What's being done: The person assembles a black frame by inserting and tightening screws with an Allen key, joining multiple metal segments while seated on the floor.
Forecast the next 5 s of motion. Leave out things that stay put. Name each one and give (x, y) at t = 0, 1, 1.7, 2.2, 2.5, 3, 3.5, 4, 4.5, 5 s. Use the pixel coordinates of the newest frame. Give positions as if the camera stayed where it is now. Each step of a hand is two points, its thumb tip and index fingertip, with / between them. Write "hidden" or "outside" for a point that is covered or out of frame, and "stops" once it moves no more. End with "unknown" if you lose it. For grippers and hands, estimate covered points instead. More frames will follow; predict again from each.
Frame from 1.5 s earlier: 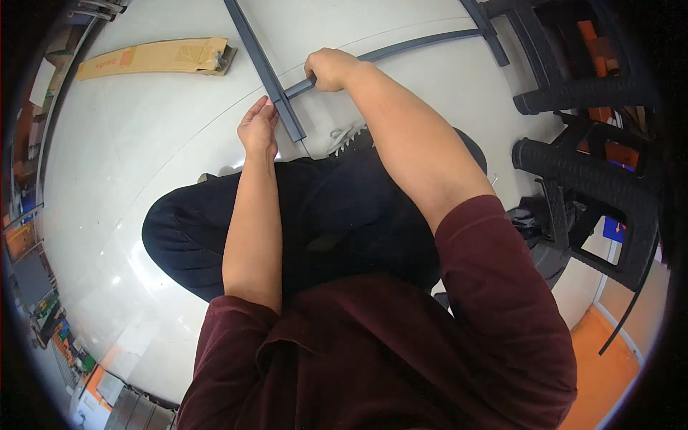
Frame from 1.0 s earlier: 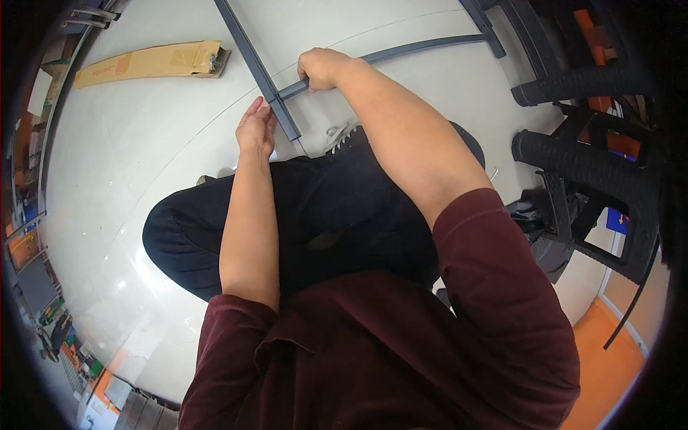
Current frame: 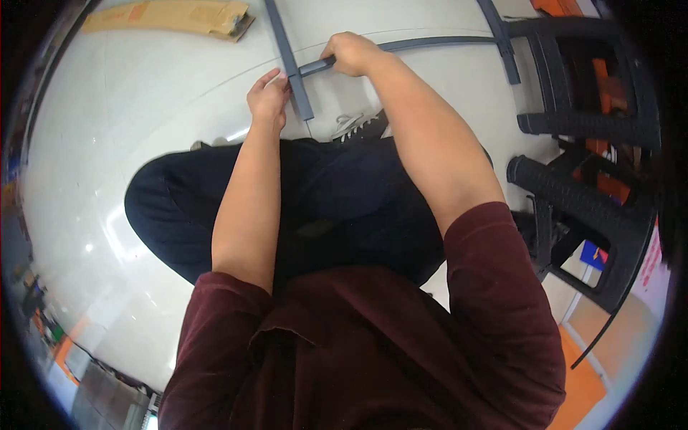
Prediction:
left hand: (285, 76)/(281, 70) (293, 74)/(292, 70) (289, 76)/(288, 74) (291, 77)/(290, 73) (293, 76)/(290, 74) (292, 79)/(292, 77) (294, 77)/(292, 73) (295, 78)/(290, 73) (295, 77)/(293, 77) (291, 80)/(290, 81)
right hand: (340, 62)/(324, 60) (346, 66)/(330, 61) (341, 65)/(327, 64) (345, 68)/(328, 68) (345, 68)/(328, 66) (344, 71)/(332, 71) (344, 71)/(332, 70) (345, 71)/(334, 71) (343, 70)/(333, 71) (343, 70)/(328, 69)

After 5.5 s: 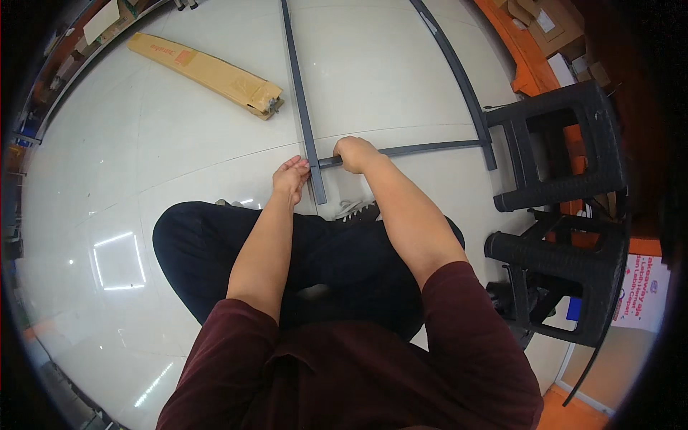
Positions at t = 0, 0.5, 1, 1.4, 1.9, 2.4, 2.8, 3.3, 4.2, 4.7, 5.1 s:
black metal frame: (400, 152) (400, 152) (398, 151) (398, 150) (376, 148) (391, 145) stops
left hand: (306, 167)/(299, 157) (307, 164)/(310, 169) (303, 164)/(301, 159) (300, 167)/(299, 159) (285, 167)/(282, 158) (284, 165)/(290, 160) (286, 162)/(291, 160) (292, 170)/(288, 151) (290, 168)/(295, 158) (285, 168)/(285, 159) (282, 165)/(285, 157)
right hand: (350, 161)/(337, 158) (349, 161)/(335, 157) (348, 161)/(335, 157) (339, 158)/(334, 158) (329, 152)/(323, 148) (324, 152)/(318, 149) (323, 155)/(317, 153) (330, 156)/(323, 151) (325, 156)/(317, 152) stops

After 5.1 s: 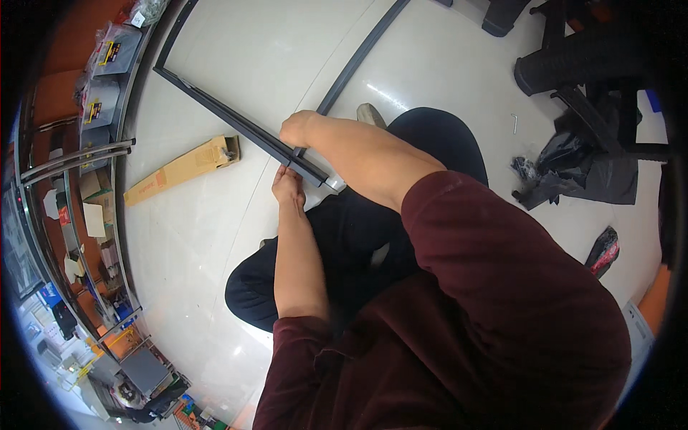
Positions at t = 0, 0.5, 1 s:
black metal frame: (348, 72) (356, 69) (350, 88)
left hand: (289, 168)/(287, 160) (281, 141)/(287, 149) (267, 163)/(267, 173)
right hand: (300, 141)/(297, 141) (340, 13)/(341, 2) (428, 34)/(433, 22)

